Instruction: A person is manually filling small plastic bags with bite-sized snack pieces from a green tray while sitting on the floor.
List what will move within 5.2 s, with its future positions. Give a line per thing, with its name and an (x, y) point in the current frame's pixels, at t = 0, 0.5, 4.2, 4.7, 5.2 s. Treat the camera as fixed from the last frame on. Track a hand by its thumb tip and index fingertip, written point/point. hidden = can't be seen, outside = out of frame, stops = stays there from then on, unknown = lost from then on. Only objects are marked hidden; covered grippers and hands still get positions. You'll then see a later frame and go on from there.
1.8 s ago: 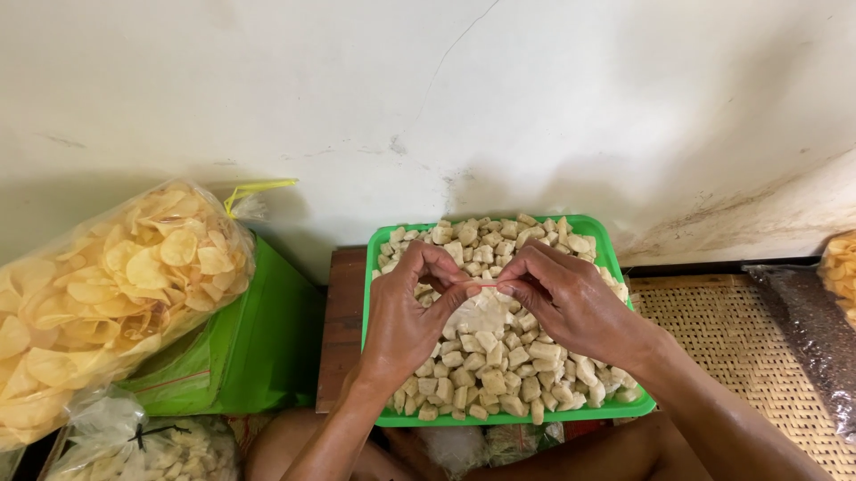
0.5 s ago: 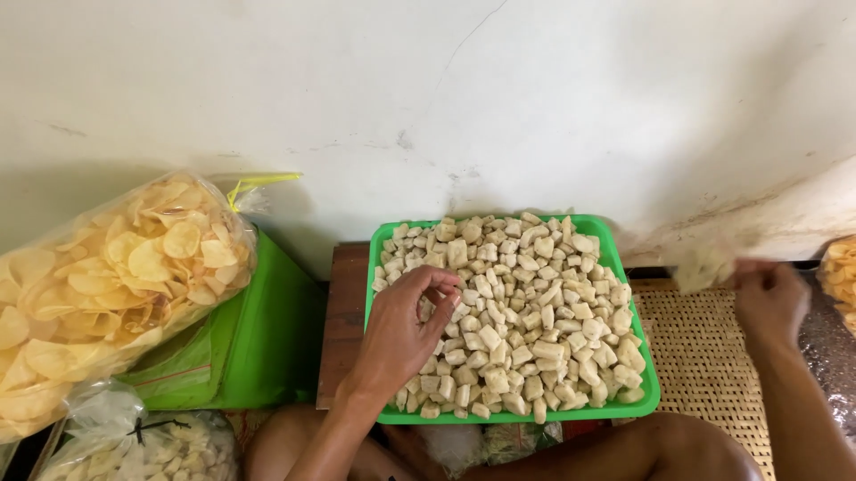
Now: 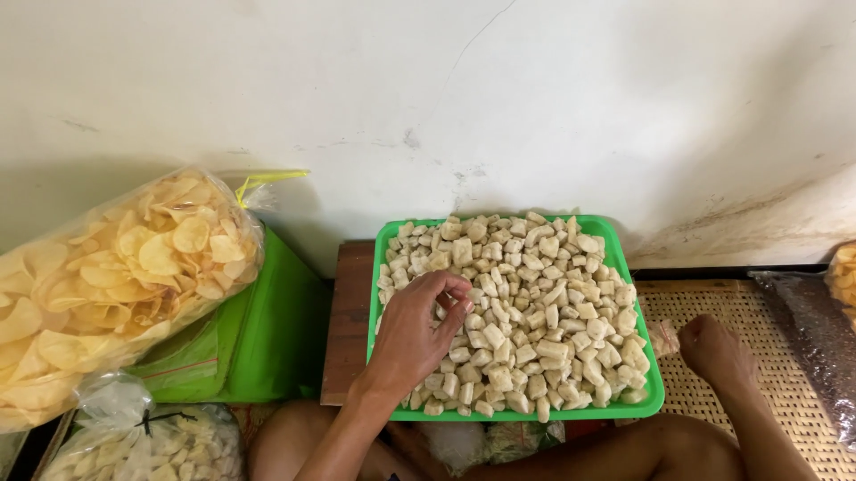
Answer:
small clear zip bag with red seal: hidden hidden hidden outside (547, 319)
left hand: (470, 300)/(470, 293) (471, 300)/(473, 293) (486, 309)/(488, 303) (503, 321)/(505, 315) (550, 319)/(544, 313)

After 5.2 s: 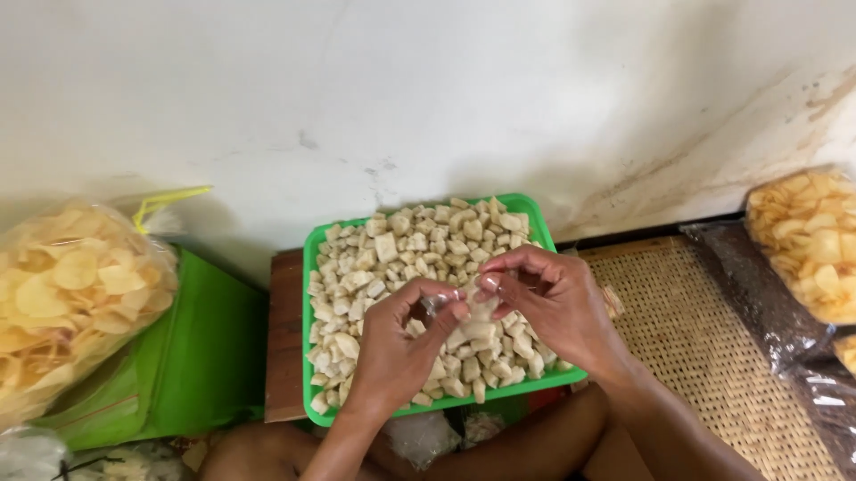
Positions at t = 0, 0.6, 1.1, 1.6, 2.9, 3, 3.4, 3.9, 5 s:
small clear zip bag with red seal: (468, 307) (443, 267) (444, 264) (455, 259) (463, 271) (466, 270) (478, 267) (453, 268) (525, 256)
left hand: (465, 308)/(465, 302) (396, 280)/(391, 272) (438, 275)/(442, 279) (445, 278)/(445, 270) (462, 286)/(472, 300) (462, 287)/(473, 303) (480, 301)/(481, 286) (472, 292)/(466, 298) (528, 281)/(517, 281)
right hand: (491, 281)/(483, 272) (466, 272)/(469, 276) (439, 291)/(453, 295) (456, 279)/(458, 290) (473, 284)/(473, 294) (474, 286)/(475, 297) (481, 284)/(481, 288) (464, 293)/(467, 291) (542, 288)/(531, 279)

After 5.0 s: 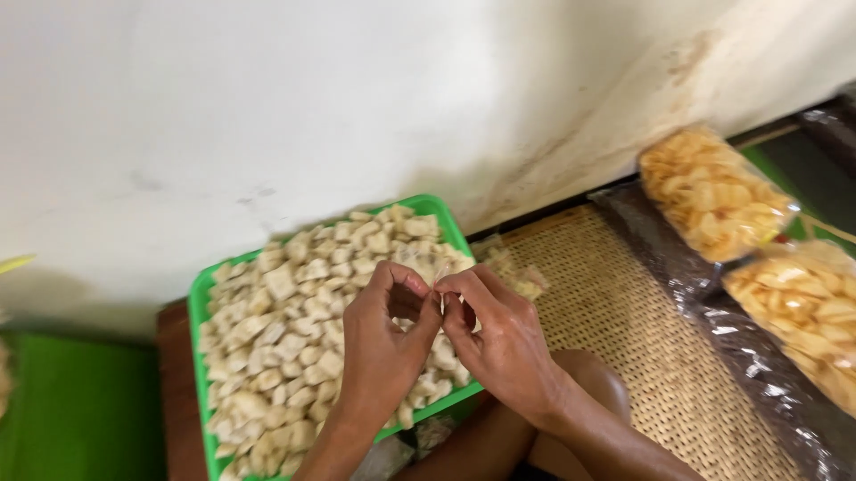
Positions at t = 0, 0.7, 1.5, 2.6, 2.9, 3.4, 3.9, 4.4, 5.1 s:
small clear zip bag with red seal: (428, 270) (576, 251) (542, 246) (345, 269) (337, 275) (318, 277) (311, 275) (313, 278) (323, 285)
pale square snack piece: hidden hidden hidden (422, 312) (422, 312) (405, 302) (346, 289) (335, 272) (326, 277)
left hand: (436, 296)/(425, 298) (580, 267)/(576, 267) (549, 271)/(554, 264) (354, 305)/(357, 277) (344, 308)/(347, 279) (320, 315)/(328, 288) (307, 315)/(306, 289) (309, 302)/(304, 271) (307, 289)/(313, 274)
right hand: (451, 301)/(438, 294) (591, 275)/(585, 281) (559, 273)/(556, 268) (424, 330)/(416, 288) (416, 326)/(406, 288) (406, 316)/(389, 290) (344, 305)/(335, 282) (327, 285)/(326, 266) (328, 287)/(329, 269)

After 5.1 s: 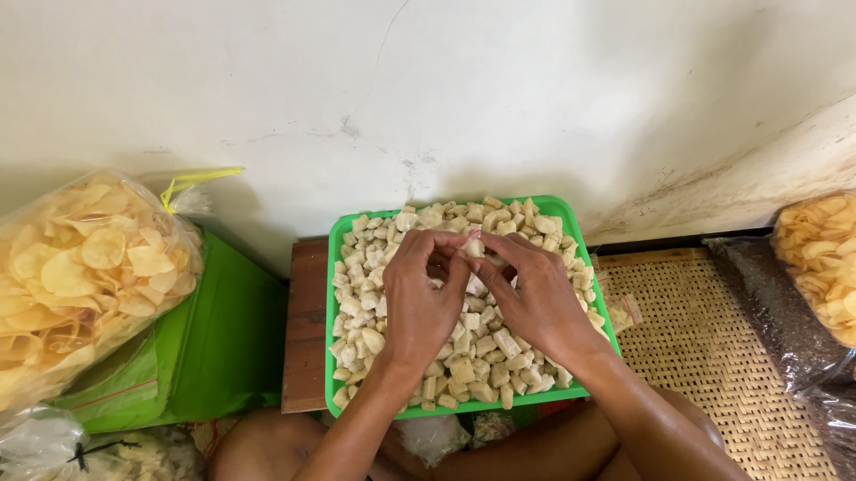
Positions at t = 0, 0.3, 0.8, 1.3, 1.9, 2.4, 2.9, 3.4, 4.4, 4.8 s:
small clear zip bag with red seal: (468, 254) (469, 254) (471, 257) (477, 254) (472, 250) (471, 249) (468, 249) (476, 250) (486, 239) (462, 241)
pale square snack piece: (473, 247) (473, 250) (471, 249) (484, 246) (475, 235) (475, 249) (472, 251) hidden hidden (457, 256)
left hand: (455, 253)/(464, 241) (458, 254)/(463, 249) (452, 254)/(455, 250) (466, 249)/(464, 246) (463, 246)/(464, 242) (464, 245)/(462, 243) (459, 240)/(462, 238) (468, 243)/(470, 241) (477, 241)/(477, 227) (452, 229)/(446, 231)
right hand: (473, 257)/(472, 241) (467, 260)/(478, 251) (491, 252)/(507, 244) (484, 251)/(475, 230) (484, 248)/(484, 223) (486, 259)/(474, 231) (484, 249)/(471, 233) (483, 244)/(477, 235) (478, 239)/(476, 232) (477, 233)/(478, 234)

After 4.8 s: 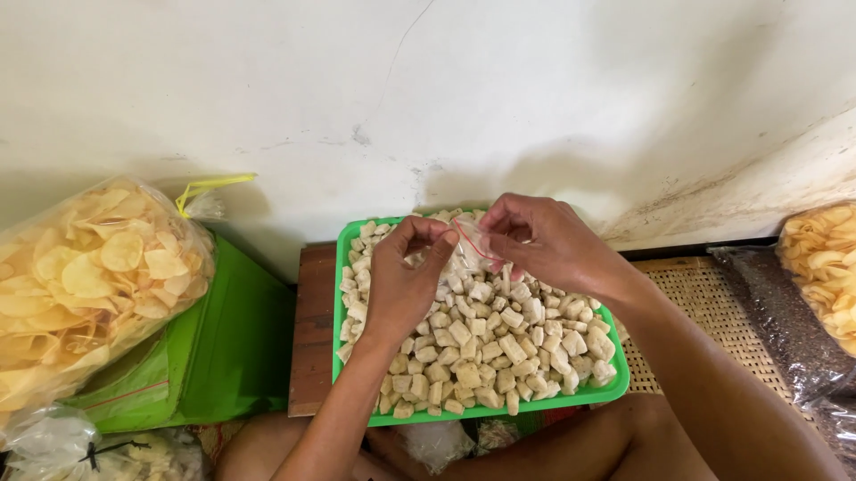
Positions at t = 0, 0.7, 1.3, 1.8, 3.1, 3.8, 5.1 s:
small clear zip bag with red seal: (467, 247) (461, 246) (465, 266) (447, 249) (454, 249) (460, 250) (470, 257)
left hand: (458, 235)/(452, 237) (455, 241)/(443, 245) (458, 268)/(462, 256) (430, 264)/(437, 264) (448, 255)/(457, 234) (452, 246)/(454, 227) (464, 256)/(444, 228)
right hand: (482, 240)/(483, 241) (484, 255)/(482, 242) (482, 263)/(480, 258) (530, 298)/(496, 274) (466, 250)/(465, 226) (463, 248)/(463, 238) (464, 237)/(487, 240)

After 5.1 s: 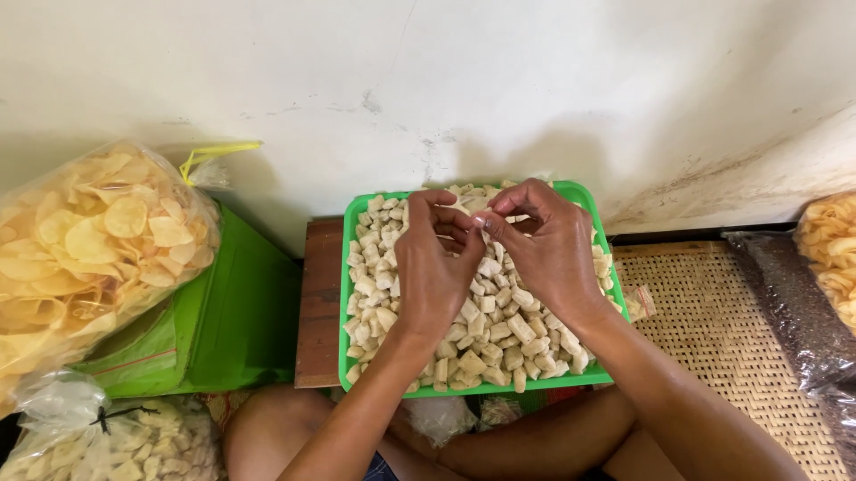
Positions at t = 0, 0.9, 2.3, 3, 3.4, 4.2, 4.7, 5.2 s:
small clear zip bag with red seal: (481, 234) (478, 240) (476, 234) (476, 216) (462, 234) (458, 240) (454, 239) (468, 237)
pale square snack piece: hidden hidden hidden hidden hidden hidden (519, 261) (477, 234)
left hand: (476, 233)/(456, 203) (473, 227)/(452, 205) (466, 228)/(444, 212) (464, 207)/(442, 195) (460, 255)/(447, 232) (439, 228)/(439, 219) (437, 236)/(437, 210) (462, 226)/(452, 211)
right hand: (477, 212)/(500, 216) (485, 234)/(483, 231) (491, 233)/(486, 226) (495, 237)/(486, 234) (500, 240)/(497, 238) (507, 264)/(499, 240) (528, 272)/(518, 255) (480, 242)/(488, 230)

